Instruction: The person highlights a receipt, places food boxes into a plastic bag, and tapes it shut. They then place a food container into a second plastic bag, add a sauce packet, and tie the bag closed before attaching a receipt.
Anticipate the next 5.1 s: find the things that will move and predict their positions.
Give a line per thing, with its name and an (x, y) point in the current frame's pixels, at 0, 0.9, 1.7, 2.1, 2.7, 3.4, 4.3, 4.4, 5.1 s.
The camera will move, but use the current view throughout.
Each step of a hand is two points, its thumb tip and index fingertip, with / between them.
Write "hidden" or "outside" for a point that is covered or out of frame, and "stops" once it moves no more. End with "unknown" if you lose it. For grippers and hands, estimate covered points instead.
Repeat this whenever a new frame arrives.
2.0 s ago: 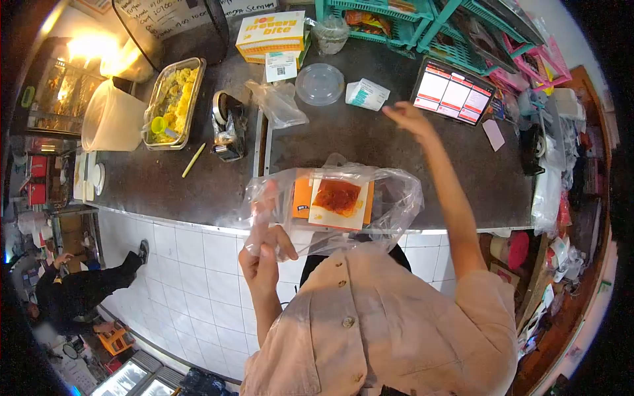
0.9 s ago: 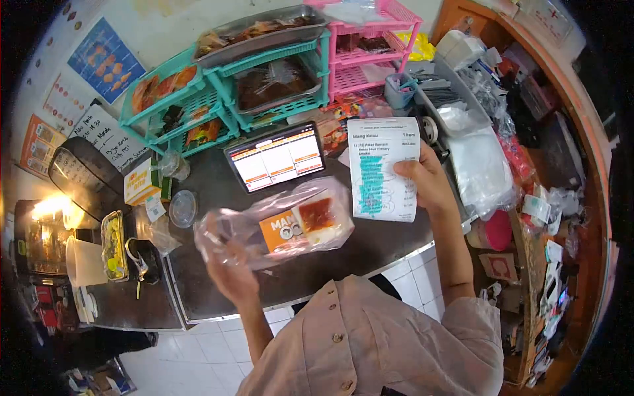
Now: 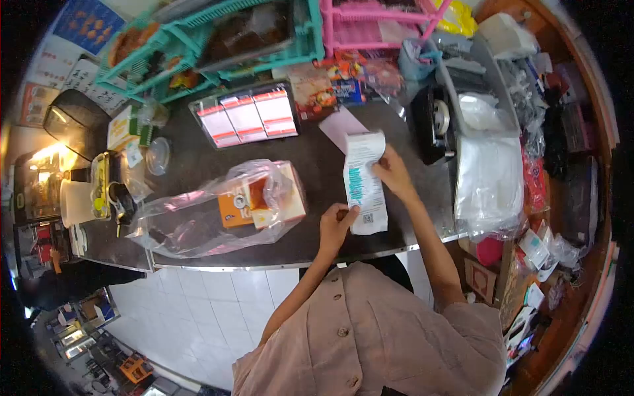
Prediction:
clear plastic bag with orange food box: (228, 208) (228, 208) (228, 208) (223, 209) (235, 208) (236, 219) (226, 214) stops
highlighted paper receipt: (366, 184) (356, 193) (358, 189) (358, 182) stops
red promotional flyer: hidden hidden hidden hidden hidden hidden (297, 99) (308, 93) (341, 161)
small clear plastic packet: hidden (487, 121) (491, 81) (209, 228) (232, 197) (215, 220) (192, 233) (185, 228) hidden
left hand: (356, 210)/(350, 209) (355, 216)/(340, 186) (350, 219)/(334, 188) (183, 233)/(142, 240) (174, 238)/(161, 234) (163, 252)/(153, 233) (122, 261)/(128, 256) (136, 262)/(142, 253) (342, 164)/(329, 150)
right hand: (371, 167)/(372, 147) (492, 120)/(494, 117) (499, 78)/(494, 60) (238, 230)/(220, 219) (469, 83)/(470, 82) (477, 74)/(479, 69) (299, 121)/(294, 112) (322, 107)/(314, 90) (345, 104)/(337, 86)

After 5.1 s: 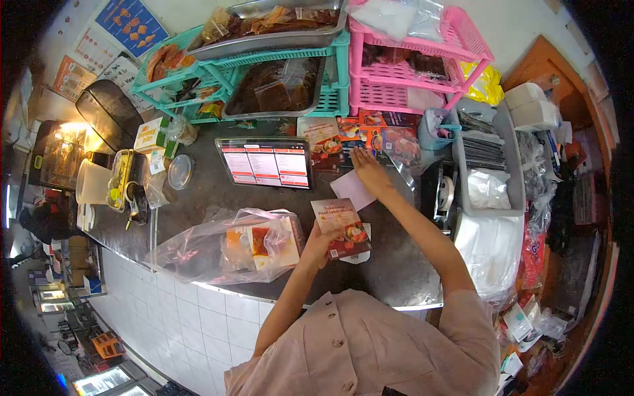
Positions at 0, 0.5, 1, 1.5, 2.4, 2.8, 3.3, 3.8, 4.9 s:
red promotional flyer: (341, 227) (350, 205) (369, 242) (367, 238) (362, 248) (359, 245) (359, 245) (358, 246) hidden
blue and orange flyer: (353, 139) (358, 159) (341, 226) (341, 244) (337, 255) (336, 262) (333, 260) (331, 258) (387, 283)
left hand: (341, 230)/(332, 213) (332, 194)/(329, 182) (337, 224)/(320, 208) (337, 242)/(320, 225) (334, 252)/(313, 233) (334, 259)/(315, 242) (330, 256)/(300, 235) (324, 255)/(298, 235) (372, 284)/(369, 271)
right hand: (357, 170)/(352, 151) (364, 183)/(362, 177) (396, 170)/(396, 160) (394, 163)/(392, 158) (400, 153)/(396, 144) (393, 155)/(384, 141) (396, 138)/(383, 129) (399, 153)/(396, 144) (396, 277)/(396, 269)

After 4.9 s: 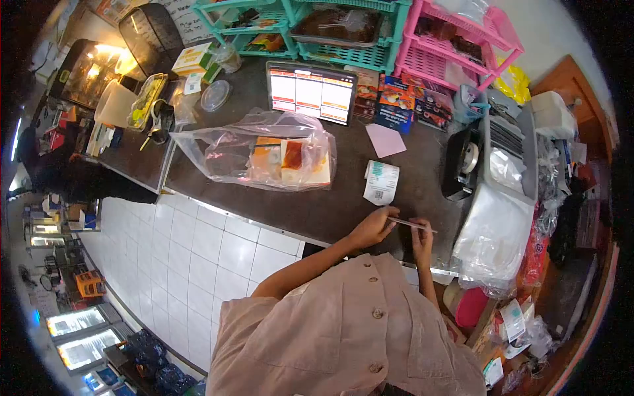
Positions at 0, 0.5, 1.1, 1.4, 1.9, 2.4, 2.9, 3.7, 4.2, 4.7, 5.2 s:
clear plastic bag with orange food box: (266, 153) (261, 154) (290, 154) (274, 148) (262, 148) (260, 156) (264, 156) (278, 150) (289, 179) (299, 169) (306, 167)
left hand: (395, 222)/(395, 208) (194, 139)/(197, 134) (204, 128)/(212, 116) (188, 125)/(195, 118) (174, 124)/(181, 126) (209, 129)/(214, 124) (220, 149)/(211, 97) (263, 140)/(249, 100) (287, 168)/(287, 150) (295, 173)/(286, 162) (301, 160)/(302, 162)
right hand: (417, 223)/(418, 216) (287, 136)/(282, 132) (301, 166)/(313, 158) (296, 166)/(317, 157) (330, 151)/(329, 130) (237, 125)/(232, 119) (242, 132)/(241, 121) (251, 144)/(262, 137) (269, 203)/(268, 174) (290, 158)/(294, 157) (467, 88)/(472, 89)

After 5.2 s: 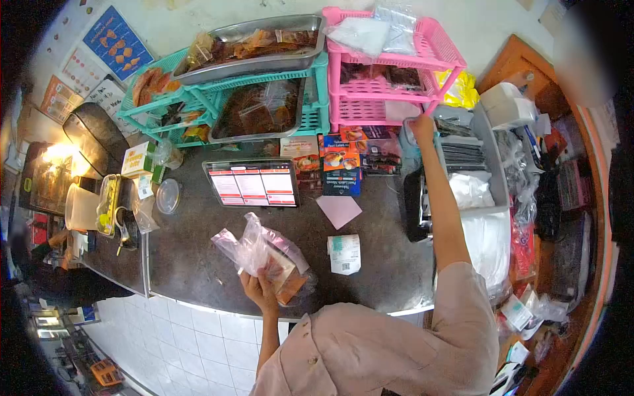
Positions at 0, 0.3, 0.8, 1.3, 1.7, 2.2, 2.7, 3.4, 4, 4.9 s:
highlighted paper receipt: (344, 253) (344, 253) (344, 253) (344, 253) (344, 253) (344, 253) (344, 253) (344, 253) (344, 253) (344, 284)
thin cable tie: hidden (422, 113) (403, 181) (376, 252) (283, 244) (255, 273) (252, 278) (259, 274) (261, 272) hidden
left hand: (260, 269)/(263, 268) (259, 269)/(262, 266) (261, 279)/(254, 269) (259, 284)/(253, 273) (255, 287)/(257, 277) (252, 271)/(246, 268) (250, 289)/(250, 285) (258, 281)/(257, 277) (262, 280)/(260, 274) (328, 281)/(346, 279)
right hand: (411, 120)/(416, 119) (417, 115)/(420, 113) (398, 192)/(394, 190) (382, 263)/(387, 261) (307, 253)/(305, 248) (266, 284)/(256, 276) (267, 283)/(258, 277) (266, 273)/(264, 269) (266, 272)/(270, 271) (349, 311)/(364, 290)

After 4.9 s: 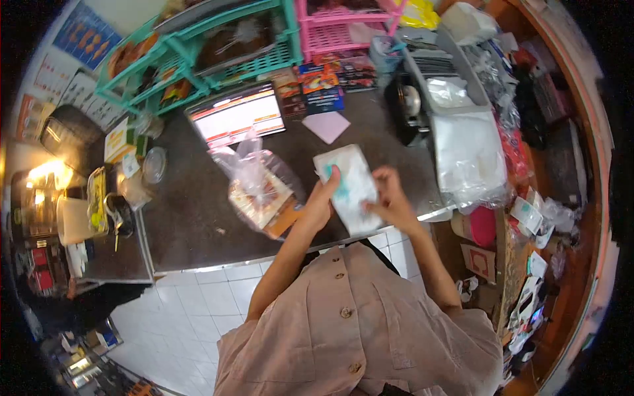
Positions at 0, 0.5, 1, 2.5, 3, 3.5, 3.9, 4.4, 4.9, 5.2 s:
highlighted paper receipt: (350, 188) (418, 194) (420, 190) (270, 214) (270, 214) (273, 206) (260, 218) stops
plastic-wrapped cup container: (150, 124) (150, 124) (150, 124) (150, 124) (150, 124) (150, 124) (150, 124) (151, 123) (138, 124) (140, 153)
left hand: (334, 169)/(351, 172) (424, 161)/(423, 160) (430, 176)/(428, 176) (386, 131)/(399, 149) (423, 141)/(416, 149) (270, 205)/(265, 202) (193, 196)/(184, 194) (134, 117)/(135, 126) (126, 124)/(126, 126) (130, 152)/(133, 152)
right hand: (364, 203)/(373, 176) (419, 115)/(417, 126) (440, 178)/(446, 185) (420, 107)/(415, 120) (430, 198)/(431, 213) (336, 228)/(346, 238) (338, 209)/(354, 216) (167, 177)/(172, 174) (134, 128)/(134, 125) (123, 162)/(123, 157)

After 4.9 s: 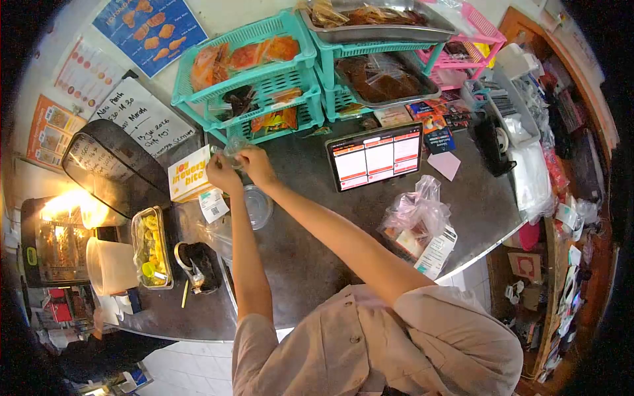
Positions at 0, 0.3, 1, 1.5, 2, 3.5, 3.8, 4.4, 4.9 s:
plastic-wrapped cup container: (236, 154) (269, 195) (376, 281) (361, 290) (352, 290) (353, 285) (353, 285) (365, 278) (370, 244)
left hand: (220, 153)/(218, 155) (250, 192)/(252, 193) (382, 294)/(377, 284) (353, 302)/(361, 299) (337, 306)/(340, 290) (342, 294)/(345, 278) (342, 294)/(346, 279) (370, 276)/(378, 277) (409, 230)/(400, 212)
right hand: (238, 159)/(238, 155) (267, 208)/(264, 201) (379, 276)/(387, 279) (348, 207)/(359, 177) (352, 199)/(357, 170) (353, 206)/(360, 183) (352, 206)/(359, 184) (423, 259)/(426, 231) (445, 215)/(438, 205)

